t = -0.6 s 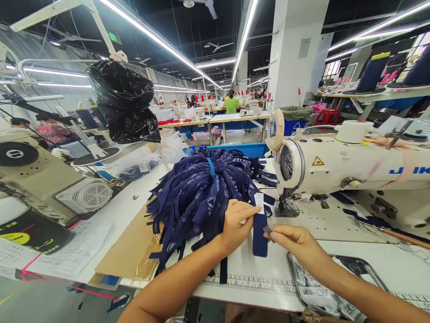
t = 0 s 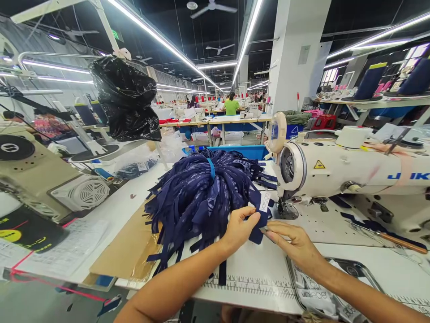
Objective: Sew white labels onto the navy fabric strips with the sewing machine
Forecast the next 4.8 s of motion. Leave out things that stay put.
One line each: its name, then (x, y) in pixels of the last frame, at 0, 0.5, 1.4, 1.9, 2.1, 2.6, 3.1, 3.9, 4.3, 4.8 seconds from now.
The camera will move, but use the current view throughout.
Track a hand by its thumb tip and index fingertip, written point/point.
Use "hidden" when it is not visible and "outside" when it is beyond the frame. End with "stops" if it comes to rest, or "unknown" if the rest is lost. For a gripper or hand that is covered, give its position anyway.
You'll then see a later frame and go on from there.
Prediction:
navy fabric strip: (259, 223) (256, 223) (256, 226) (255, 225) (255, 224) (258, 223) (261, 228) (259, 195) (259, 196) (253, 193)
small white label: (264, 203) (266, 209) (265, 213) (266, 214) (266, 218) (270, 210) (271, 205) hidden hidden hidden
left hand: (263, 213)/(261, 221) (264, 212)/(267, 220) (264, 213)/(270, 225) (264, 212)/(264, 226) (264, 215)/(262, 225) (264, 215)/(264, 227) (263, 211)/(264, 225) (252, 210)/(257, 214) (253, 211)/(257, 216) (251, 205)/(252, 212)
right hand: (268, 232)/(259, 237) (269, 214)/(263, 206) (268, 214)/(259, 210) (270, 216)/(261, 212) (271, 219)/(262, 218) (291, 222)/(281, 218) (274, 228)/(263, 226) (257, 206)/(252, 197) (258, 210)/(251, 199) (265, 207)/(259, 208)

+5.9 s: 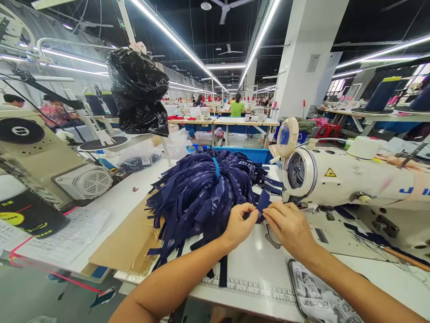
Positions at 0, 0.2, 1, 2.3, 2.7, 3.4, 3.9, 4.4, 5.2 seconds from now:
navy fabric strip: (263, 204) (264, 207) (262, 197) (259, 194) (268, 201) (279, 205) (284, 211) (282, 210) (279, 207)
left hand: (257, 211)/(258, 220) (258, 212)/(260, 220) (259, 208)/(258, 216) (255, 205)/(257, 213) (261, 211)/(263, 219) (293, 227)/(291, 230) (287, 231)/(289, 228) (280, 230)/(287, 227) (279, 229)/(288, 221)
right hand: (266, 213)/(264, 217) (269, 207)/(271, 220) (268, 222)/(265, 229) (263, 225)/(263, 236) (307, 235)/(305, 235) (294, 281)/(286, 269) (302, 233)/(294, 231) (306, 230)/(294, 230) (307, 227)/(293, 226)

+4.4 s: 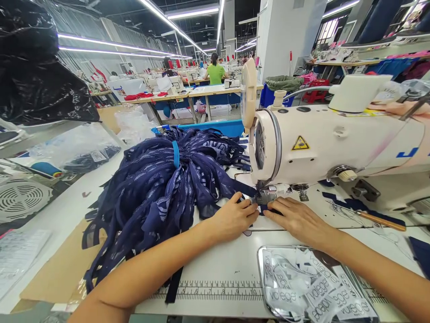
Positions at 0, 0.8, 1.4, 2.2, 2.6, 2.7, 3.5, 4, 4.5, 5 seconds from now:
navy fabric strip: (253, 196) (250, 192) (249, 192) (249, 190) (247, 189) (248, 189) (246, 184) (242, 183) (235, 182) (233, 205)
small white label: hidden (254, 205) (253, 202) (253, 201) (252, 199) (252, 199) (251, 192) hidden hidden hidden
left hand: (250, 220)/(258, 213) (249, 218)/(259, 206) (248, 216)/(258, 205) (246, 214)/(258, 203) (248, 213)/(257, 202) (247, 211)/(257, 201) (243, 203)/(255, 195) (242, 198)/(246, 191) (221, 191)/(222, 193) (233, 225)/(227, 227)
right hand: (277, 216)/(265, 216) (279, 211)/(265, 211) (282, 208)/(264, 207) (284, 206)/(263, 204) (285, 206)/(262, 202) (284, 206)/(262, 201) (278, 202)/(261, 196) (280, 198)/(276, 197) (294, 206)/(301, 209) (252, 205)/(260, 213)

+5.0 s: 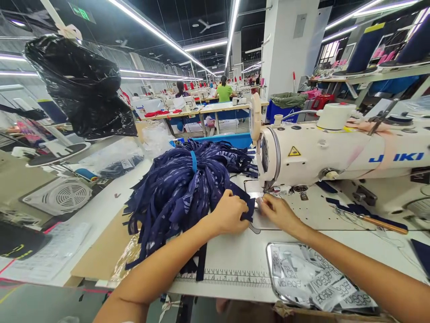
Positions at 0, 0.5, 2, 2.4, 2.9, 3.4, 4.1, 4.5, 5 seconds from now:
navy fabric strip: (245, 203) (238, 195) (224, 219) (222, 219) (223, 220) (225, 225) (225, 228) (226, 223) (228, 198)
left hand: (245, 220)/(239, 221) (226, 214)/(231, 220) (217, 205)/(223, 201) (218, 206)/(223, 201) (218, 206)/(223, 202) (221, 208)/(226, 204) (221, 210)/(227, 206) (221, 209)/(227, 205) (226, 211)/(232, 206)
right hand: (261, 204)/(269, 211) (285, 216)/(291, 217) (227, 217)/(223, 227) (225, 220)/(220, 229) (225, 222)/(220, 231) (232, 212)/(229, 211) (230, 218)/(228, 224) (239, 214)/(234, 211) (228, 200)/(230, 210)

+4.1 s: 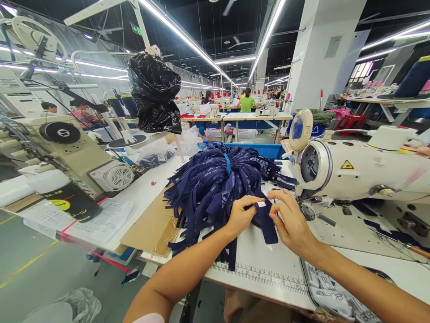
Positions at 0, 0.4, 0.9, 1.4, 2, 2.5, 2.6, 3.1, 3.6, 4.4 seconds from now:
tied bundle of navy fabric strips: (221, 185) (221, 185) (221, 185) (221, 185) (221, 185) (222, 185) (221, 185) (216, 183) (210, 187) (216, 193)
navy fabric strip: (266, 222) (265, 219) (270, 196) (270, 192) (282, 206) hidden hidden hidden hidden hidden
left hand: (261, 206)/(267, 203) (260, 205)/(267, 203) (268, 208)/(271, 204) (268, 207)/(269, 208) (241, 189)/(247, 178) (239, 199)/(246, 198) (239, 201)/(247, 197) (248, 201)/(245, 204) (270, 210)/(271, 212) (268, 211)/(273, 208)
right hand: (274, 213)/(271, 218) (279, 212)/(274, 209) (273, 197)/(272, 206) (269, 188)/(273, 201) (283, 210)/(278, 214) (255, 232)/(250, 219) (257, 208)/(256, 199) (257, 176)/(259, 178) (262, 189)/(261, 177) (333, 230)/(320, 223)

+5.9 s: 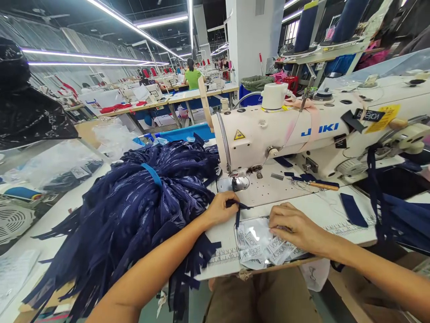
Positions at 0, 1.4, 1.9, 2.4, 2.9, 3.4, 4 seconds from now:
navy fabric strip: (238, 208) (241, 234) (241, 234) (241, 234) (252, 204) (240, 205) (217, 217)
white printed label: hidden (266, 230) (296, 268) (305, 250) (325, 216) (276, 224) (231, 200)
left hand: (236, 205)/(239, 209) (260, 237)/(259, 232) (283, 269)/(288, 264) (281, 268)/(290, 247) (252, 207)/(251, 198) (245, 198)/(242, 202) (230, 206)/(228, 209)

